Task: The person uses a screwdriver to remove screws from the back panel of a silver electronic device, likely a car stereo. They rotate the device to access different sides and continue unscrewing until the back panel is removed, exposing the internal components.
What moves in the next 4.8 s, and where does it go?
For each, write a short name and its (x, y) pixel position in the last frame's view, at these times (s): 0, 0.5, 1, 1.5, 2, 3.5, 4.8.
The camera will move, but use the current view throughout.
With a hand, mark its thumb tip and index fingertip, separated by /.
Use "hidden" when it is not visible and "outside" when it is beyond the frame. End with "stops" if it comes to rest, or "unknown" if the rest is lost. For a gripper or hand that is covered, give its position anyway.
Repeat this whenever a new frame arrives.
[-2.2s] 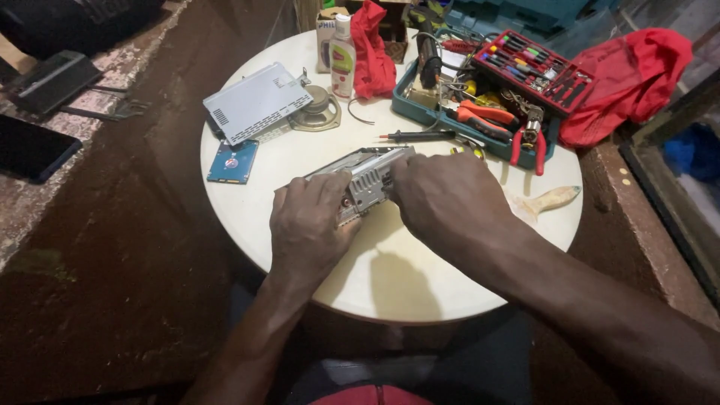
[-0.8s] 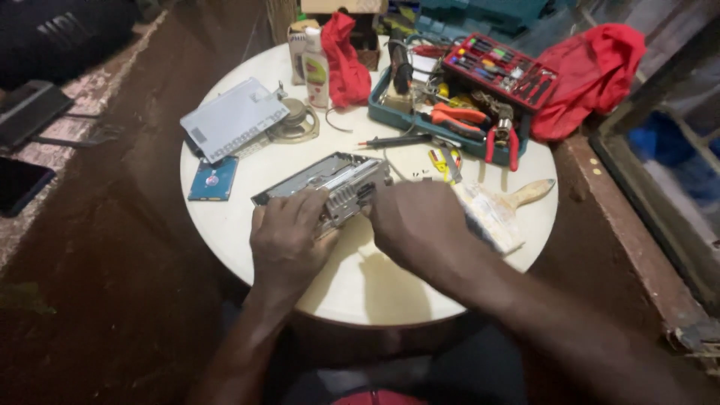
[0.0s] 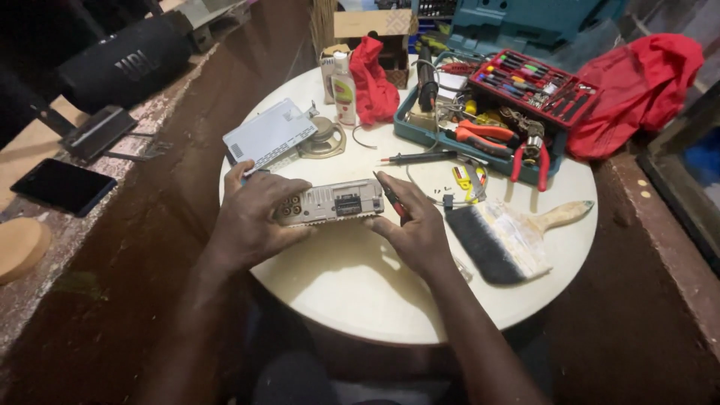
silver car stereo: (328, 202) (330, 185) (329, 174) (330, 179) (329, 185) (334, 190) (336, 189)
red and black precision screwdriver: (395, 202) (393, 185) (471, 177) (452, 176) (443, 168) (410, 152) (433, 143)
left hand: (310, 229)/(306, 187) (340, 211)/(348, 159) (346, 196)/(347, 155) (351, 200)/(342, 161) (353, 206)/(342, 167) (374, 187)/(382, 139) (371, 177)/(388, 152)
right hand: (368, 220)/(381, 171) (362, 207)/(379, 160) (464, 190)/(466, 184) (451, 187)/(458, 186) (427, 181)/(429, 186) (388, 163)/(400, 169) (438, 150)/(442, 137)

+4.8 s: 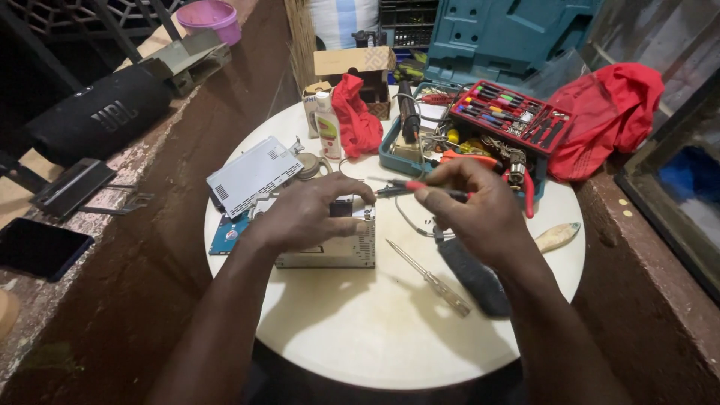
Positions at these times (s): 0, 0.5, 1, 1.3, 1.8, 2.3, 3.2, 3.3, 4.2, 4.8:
red and black precision screwdriver: (419, 187) (409, 171) (388, 170) (386, 172) (385, 170) (374, 166) stops
right hand: (424, 194)/(426, 179) (409, 162)/(401, 156) (384, 160)/(380, 155) (383, 156)/(379, 151) (381, 156)/(376, 152) (368, 155)/(369, 134) (376, 160)/(371, 127) (369, 157)/(370, 124) (368, 157)/(360, 133) (346, 167)/(357, 127)

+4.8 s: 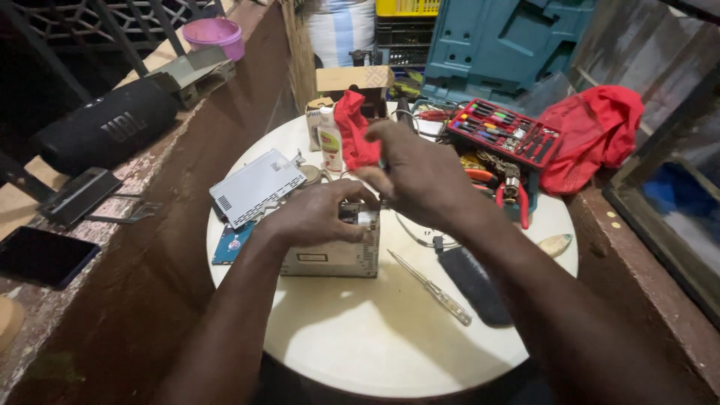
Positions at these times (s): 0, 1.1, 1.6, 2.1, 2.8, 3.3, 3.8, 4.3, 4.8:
red and black precision screwdriver: (386, 180) (385, 188) (383, 189) (377, 193) (379, 197) (386, 189) (386, 197) (383, 190) (415, 207)
right hand: (357, 177)/(367, 140) (365, 174)/(383, 159) (372, 184)/(373, 150) (366, 186)/(368, 166) (375, 194)/(370, 178) (372, 177)/(389, 162) (363, 187)/(389, 157) (371, 194)/(380, 160) (370, 192)/(371, 172)

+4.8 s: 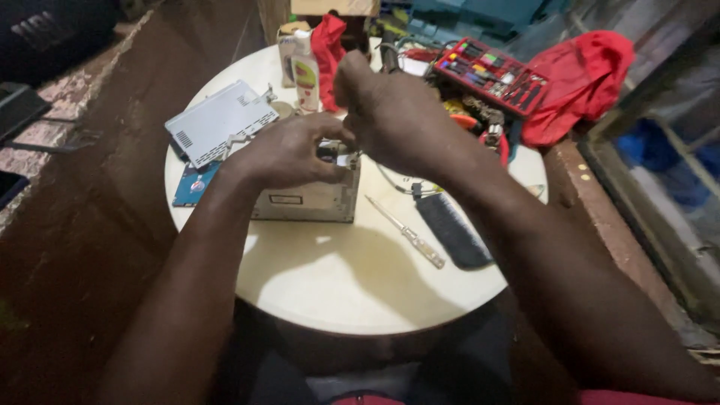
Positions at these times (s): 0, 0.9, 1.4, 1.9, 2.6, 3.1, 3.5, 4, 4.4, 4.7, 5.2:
silver car stereo: (306, 194) (307, 184) (323, 180) (331, 197) (306, 209) (289, 214) (282, 218) (347, 138) (318, 202) (302, 210) (295, 213)
red and black precision screwdriver: (395, 144) (427, 170) (429, 164) (361, 205) (333, 191) (304, 188) (284, 171) (262, 167) (252, 152) (266, 144) (278, 144)
left hand: (348, 179)/(355, 143) (280, 195)/(252, 138) (314, 211)/(264, 176) (336, 238)/(294, 207) (325, 231)/(276, 204) (315, 228)/(263, 199) (313, 226)/(265, 196) (316, 221)/(277, 200) (311, 209)/(264, 190) (274, 221)/(257, 189) (260, 203)/(266, 183)
right hand: (350, 120)/(352, 95) (431, 182)/(431, 182) (432, 178)/(430, 167) (346, 214)/(330, 213) (315, 232)/(301, 201) (292, 225)/(284, 199) (288, 214)/(286, 192) (276, 208)/(281, 177) (259, 200)/(266, 180) (277, 192)/(276, 182) (279, 199)/(282, 177)

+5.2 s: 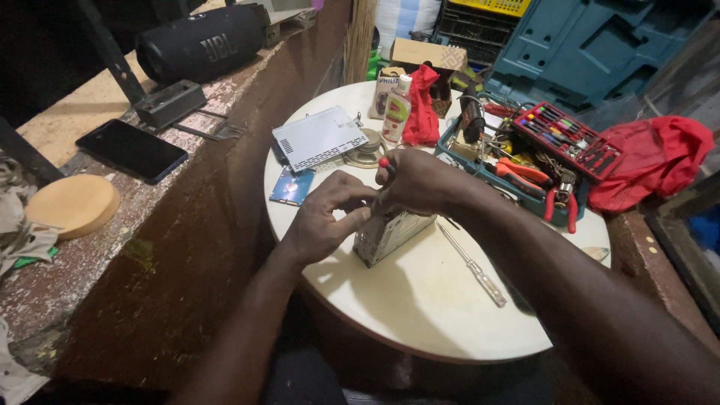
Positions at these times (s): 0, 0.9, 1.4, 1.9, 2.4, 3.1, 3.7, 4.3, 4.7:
silver car stereo: (396, 225) (399, 210) (395, 218) (392, 220) (391, 223) stops
red and black precision screwdriver: (386, 165) (450, 163) (410, 172) (398, 178) (396, 179) (387, 181) (382, 186) (380, 187) (385, 183)
right hand: (377, 212)/(381, 193) (437, 149)/(427, 151) (407, 156)/(407, 134) (399, 162)/(394, 145) (397, 163)/(390, 141) (389, 177)/(382, 134) (384, 174)/(373, 119) (374, 168)/(363, 128) (376, 165)/(381, 122)

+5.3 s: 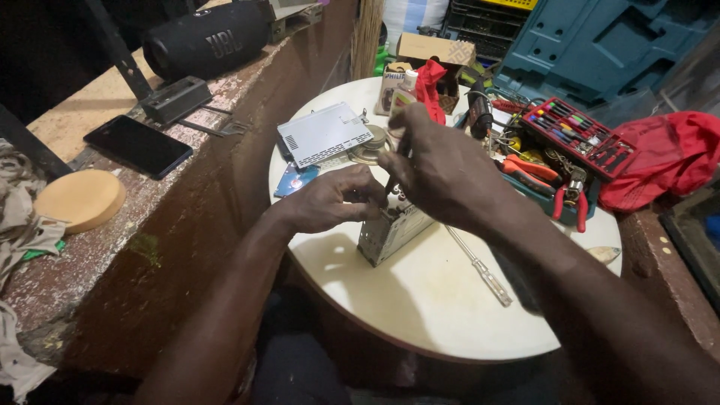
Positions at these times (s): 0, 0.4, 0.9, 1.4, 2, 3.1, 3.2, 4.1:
left hand: (377, 215)/(382, 207) (378, 221)/(385, 201) (379, 221)/(385, 199) (371, 223)/(384, 190) (403, 238)/(372, 183) (401, 226)/(376, 189) stops
right hand: (378, 159)/(391, 131) (375, 156)/(391, 142) (365, 160)/(381, 137) (376, 172)/(390, 146) (391, 168)/(381, 152) (382, 164)/(386, 158) (366, 169)/(396, 152) (385, 176)/(390, 162)

